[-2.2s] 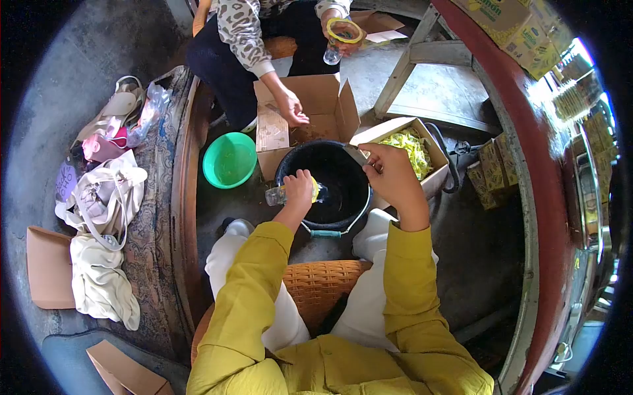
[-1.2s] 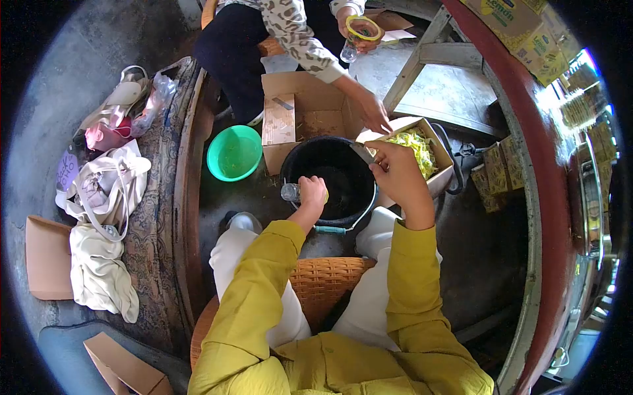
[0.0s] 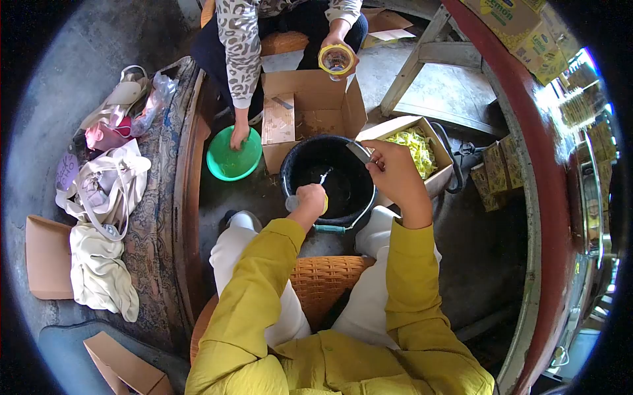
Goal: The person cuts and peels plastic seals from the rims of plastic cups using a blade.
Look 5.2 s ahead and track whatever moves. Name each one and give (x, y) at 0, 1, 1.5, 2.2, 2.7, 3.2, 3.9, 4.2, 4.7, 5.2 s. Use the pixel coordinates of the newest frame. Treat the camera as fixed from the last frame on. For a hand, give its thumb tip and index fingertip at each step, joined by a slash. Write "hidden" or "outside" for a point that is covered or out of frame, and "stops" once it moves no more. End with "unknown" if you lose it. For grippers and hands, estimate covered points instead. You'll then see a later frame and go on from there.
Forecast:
clear plastic cup with yellow rim: (309, 203) (324, 206) (327, 205) (331, 186) (325, 153) (299, 159) (300, 152) stops
flat metal blade: (359, 152) (365, 151) (366, 151) (384, 140) (395, 128) (318, 130) stops
yellow printed plastic seal: (324, 203) (329, 206) (332, 204) (336, 181) (326, 115) (306, 130) (316, 139) (314, 135) stops
left hand: (317, 201)/(317, 198) (318, 217)/(318, 200) (317, 215)/(320, 202) (331, 201)/(324, 180) (313, 147)/(312, 122) (318, 175)/(302, 132) (314, 170)/(296, 132) stops
right hand: (371, 167)/(364, 147) (375, 162)/(369, 141) (375, 163)/(369, 141) (390, 161)/(397, 134) (389, 152)/(400, 126) (355, 125)/(349, 118) (350, 141)/(343, 126) (351, 142)/(342, 128) (348, 133)/(344, 117) (350, 133)/(346, 110)

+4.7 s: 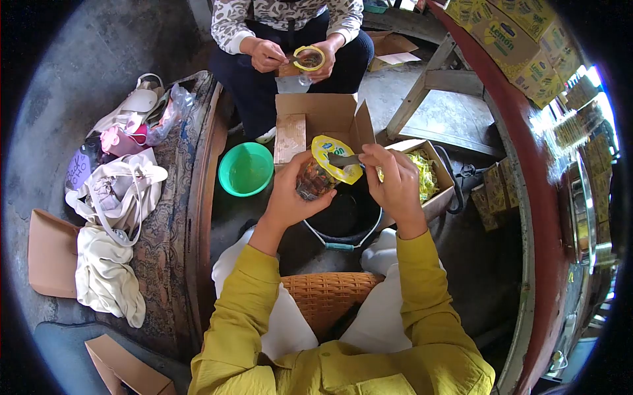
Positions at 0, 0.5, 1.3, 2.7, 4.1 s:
clear plastic cup with yellow rim: (319, 174) (320, 175) (320, 175) (329, 177) (332, 204)
flat metal blade: (344, 160) (344, 161) (345, 163) (353, 167) (345, 176)
yellow printed plastic seal: (336, 159) (335, 158) (336, 162) (345, 163) (353, 175)
left hand: (332, 193)/(316, 154) (333, 195)/(317, 158) (332, 195)/(317, 157) (336, 198)/(329, 155) (325, 232)/(358, 207)
right hand: (367, 161)/(367, 148) (369, 161)/(368, 142) (364, 164)/(363, 141) (376, 164)/(381, 132) (366, 178)/(367, 140)

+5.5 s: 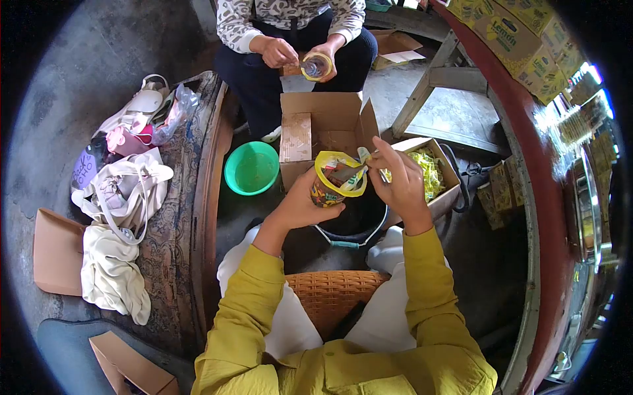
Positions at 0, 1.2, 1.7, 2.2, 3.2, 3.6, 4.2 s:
clear plastic cup with yellow rim: (331, 184) (326, 185) (328, 196) (320, 210) (329, 192) (332, 210) (328, 212)
flat metal blade: (349, 173) (342, 177) (344, 183) (342, 187) (343, 180) (344, 184) (373, 154)
yellow printed plastic seal: (351, 166) (343, 168) (356, 172) (356, 182) (361, 175) (358, 185) (383, 174)
left hand: (343, 210)/(339, 170) (333, 213)/(331, 174) (337, 224)/(346, 188) (319, 234)/(352, 213) (343, 220)/(346, 185) (336, 232)/(355, 213) (329, 230)/(358, 211)
right hand: (376, 166)/(375, 136) (365, 171)/(366, 139) (370, 178)/(362, 145) (369, 185)/(354, 160) (370, 177)/(362, 147) (365, 185)/(356, 161) (395, 163)/(389, 155)

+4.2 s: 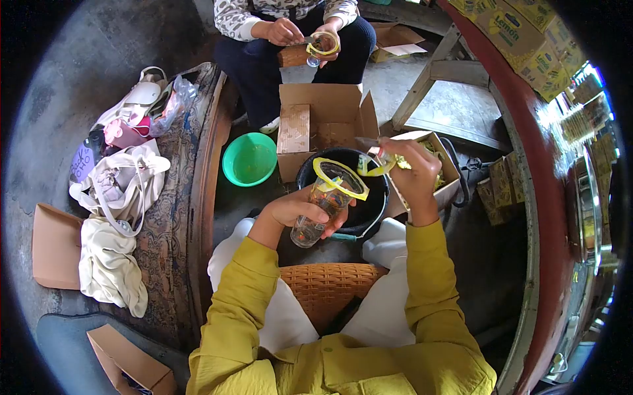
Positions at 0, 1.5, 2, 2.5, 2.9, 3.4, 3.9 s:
clear plastic cup with yellow rim: (323, 202) (318, 156) (330, 170) (328, 169) (328, 167) (323, 162) (321, 159)
flat metal blade: (370, 144) (373, 159) (352, 191) (350, 176) (375, 161) (433, 143) (421, 152)
small yellow seal scrap: (333, 184) (332, 159) (339, 180) (339, 183) (359, 168) hidden hidden
left hand: (323, 222)/(354, 202) (331, 179)/(304, 139) (327, 191)/(325, 154) (323, 191)/(326, 152) (324, 188)/(324, 151) (319, 182)/(319, 147) (316, 179)/(315, 145)
right hand: (392, 154)/(386, 145) (374, 175)/(378, 146) (366, 197)/(363, 154) (358, 191)/(368, 136) (377, 173)/(389, 124) (428, 142)/(440, 139) (421, 155)/(428, 145)

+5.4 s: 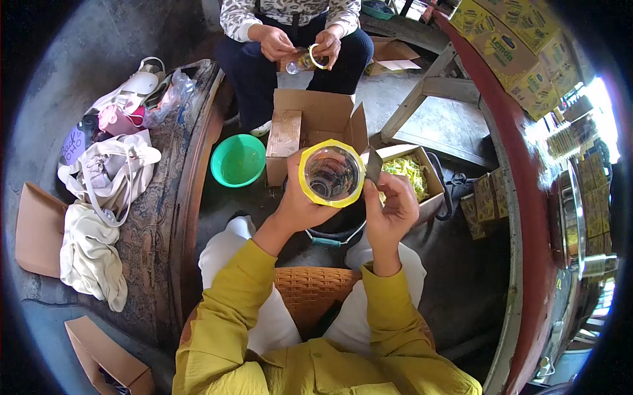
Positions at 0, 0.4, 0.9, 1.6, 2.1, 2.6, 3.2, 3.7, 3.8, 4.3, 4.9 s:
clear plastic cup with yellow rim: (330, 175) (329, 176) (321, 174) (319, 177) (325, 182) (333, 186) (334, 188) (335, 190) (334, 191) (332, 189) (316, 173)
flat metal blade: (373, 168) (372, 171) (366, 176) (357, 180) (361, 180) (366, 181) (361, 179) (371, 178) (371, 178) (362, 170) (353, 176)
left hand: (349, 199)/(320, 151) (342, 208)/(317, 153) (348, 199)/(304, 138) (345, 202)/(297, 144) (349, 203)/(306, 149) (351, 212)/(319, 156) unknown
right hand: (367, 182)/(376, 174) (362, 186)/(372, 177) (364, 187)/(372, 179) (353, 191)/(362, 183) (356, 189)/(364, 183) (362, 187)/(370, 182) (358, 189)/(364, 183) (366, 187)/(372, 180) (366, 187)/(372, 180) (364, 184)/(368, 176) (351, 190)/(358, 183)

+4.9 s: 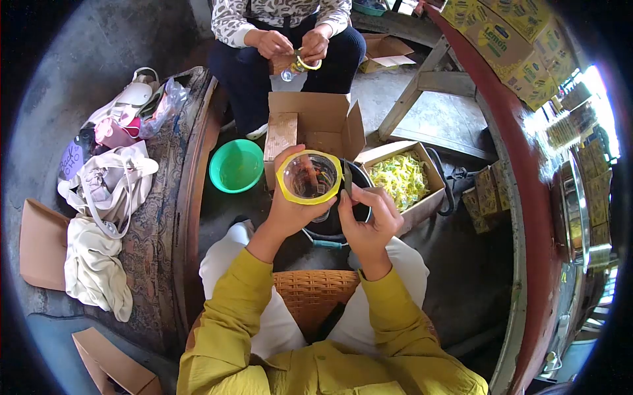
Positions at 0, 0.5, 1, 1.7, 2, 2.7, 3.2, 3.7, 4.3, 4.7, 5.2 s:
clear plastic cup with yellow rim: (310, 178) (320, 185) (313, 179) (325, 188) (319, 182) (322, 184) (330, 182) (325, 179) (330, 192) stops
flat metal blade: (347, 180) (353, 178) (352, 180) (359, 176) (358, 179) (359, 177) (367, 173) (359, 176) stops
left hand: (336, 200)/(303, 146) (342, 211)/(315, 154) (338, 205)/(307, 149) (346, 216)/(321, 156) (341, 209)/(312, 151) (342, 213)/(318, 154) (340, 212)/(320, 152) (340, 207)/(327, 162) (340, 221)/(340, 175) (337, 229)/(338, 176) (333, 196)/(332, 169)
right hand: (345, 194)/(352, 186) (350, 189)/(356, 184) (349, 192)/(355, 188) (355, 187)/(362, 182) (355, 190)/(362, 187) (356, 188)/(362, 184) (361, 185)/(369, 180) (355, 187)/(363, 184) stops

